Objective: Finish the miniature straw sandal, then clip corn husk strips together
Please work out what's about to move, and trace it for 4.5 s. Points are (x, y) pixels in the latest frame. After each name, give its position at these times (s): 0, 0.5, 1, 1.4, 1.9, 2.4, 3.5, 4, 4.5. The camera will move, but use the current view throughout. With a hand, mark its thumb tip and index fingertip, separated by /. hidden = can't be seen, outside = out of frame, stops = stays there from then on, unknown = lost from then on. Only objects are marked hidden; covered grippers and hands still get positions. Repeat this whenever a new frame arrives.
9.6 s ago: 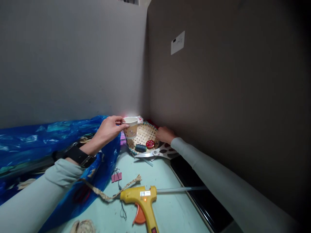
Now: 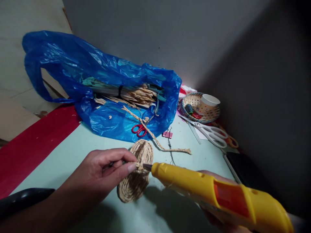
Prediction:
yellow hot glue gun: hidden hidden hidden (194, 165) (206, 143) (197, 144) (195, 152) stops
miniature straw sandal: (136, 172) (136, 172) (138, 173) (138, 173) (137, 174) (130, 188) (129, 174) (129, 174) (130, 181)
small pearl bead: hidden hidden hidden hidden hidden hidden hidden (131, 214) (152, 166)
left hand: (135, 163)/(135, 170) (136, 163)/(137, 170) (136, 162)/(134, 167) (138, 159)/(134, 167) (137, 154)/(133, 162) (132, 161)/(128, 162) unknown

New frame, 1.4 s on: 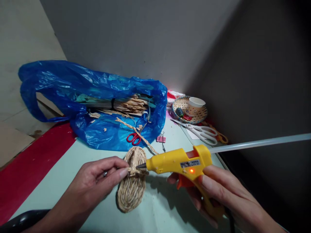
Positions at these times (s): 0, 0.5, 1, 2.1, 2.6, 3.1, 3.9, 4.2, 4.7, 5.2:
yellow hot glue gun: (185, 166) (193, 144) (187, 145) (187, 153) stops
miniature straw sandal: (132, 180) (132, 182) (125, 195) (124, 182) (124, 182) (125, 189) (126, 200) (125, 203) stops
small pearl bead: hidden hidden hidden hidden (126, 220) (143, 172) hidden hidden hidden hidden
left hand: (131, 167)/(129, 175) (131, 162)/(129, 171) (126, 169)/(124, 171) unknown
right hand: (193, 172)/(177, 179) (205, 147)/(194, 163) (191, 150)/(183, 155) outside (130, 217)/(130, 226) (139, 175)/(142, 171) (140, 188)/(132, 187) (137, 190)/(126, 186) stops

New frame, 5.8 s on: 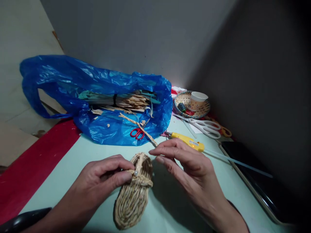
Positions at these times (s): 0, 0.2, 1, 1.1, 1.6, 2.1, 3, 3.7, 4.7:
miniature straw sandal: (133, 191) (127, 194) (120, 182) (120, 182) (121, 181) (120, 177) (133, 163) (134, 164) (132, 166)
small pearl bead: (136, 173) (128, 167) (124, 174) (125, 173) (122, 178) (122, 176) (120, 152) (127, 158) (147, 165)
left hand: (134, 170)/(136, 176) (129, 166)/(130, 173) (113, 160)/(120, 156) (111, 170)/(117, 158) (99, 195)/(115, 166) (106, 183)/(114, 162) (110, 180)/(115, 147) (115, 176)/(120, 148) unknown
right hand: (158, 160)/(148, 155) (152, 165)/(145, 146) (152, 173)/(144, 164) (156, 168)/(149, 164) (154, 167)/(150, 162) (159, 158)/(155, 153) (166, 146)/(156, 144) (158, 170)/(143, 143) (154, 170)/(143, 143)

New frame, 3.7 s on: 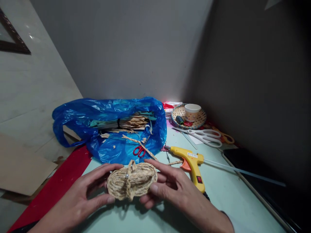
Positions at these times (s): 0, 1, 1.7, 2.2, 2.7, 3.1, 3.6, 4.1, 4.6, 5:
miniature straw sandal: (132, 181) (129, 182) (130, 199) (131, 212) (138, 225) (132, 209) (133, 209) (132, 209) (134, 210) (136, 212)
small pearl bead: (127, 176) (141, 181) (122, 192) (127, 198) (136, 206) (136, 212) (134, 202) (135, 202) (136, 206) (135, 206)
right hand: (149, 185)/(139, 161) (147, 185)/(138, 161) (139, 202)/(134, 198) (148, 195)/(141, 187) (141, 209)/(129, 202) (139, 212)/(126, 205) (139, 207)/(137, 200) (145, 196)/(140, 192) (140, 203)/(138, 202) (140, 204)/(140, 204)

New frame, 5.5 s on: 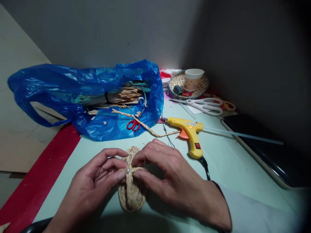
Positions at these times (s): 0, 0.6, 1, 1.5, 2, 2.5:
left hand: (127, 165)/(127, 157) (130, 168)/(128, 168) (131, 168)/(128, 169) (130, 170)/(128, 170) stops
right hand: (134, 173)/(133, 169) (136, 171)/(134, 174) (136, 173)/(134, 176) (139, 169)/(137, 175) (140, 167)/(143, 178) (141, 172)/(144, 179)

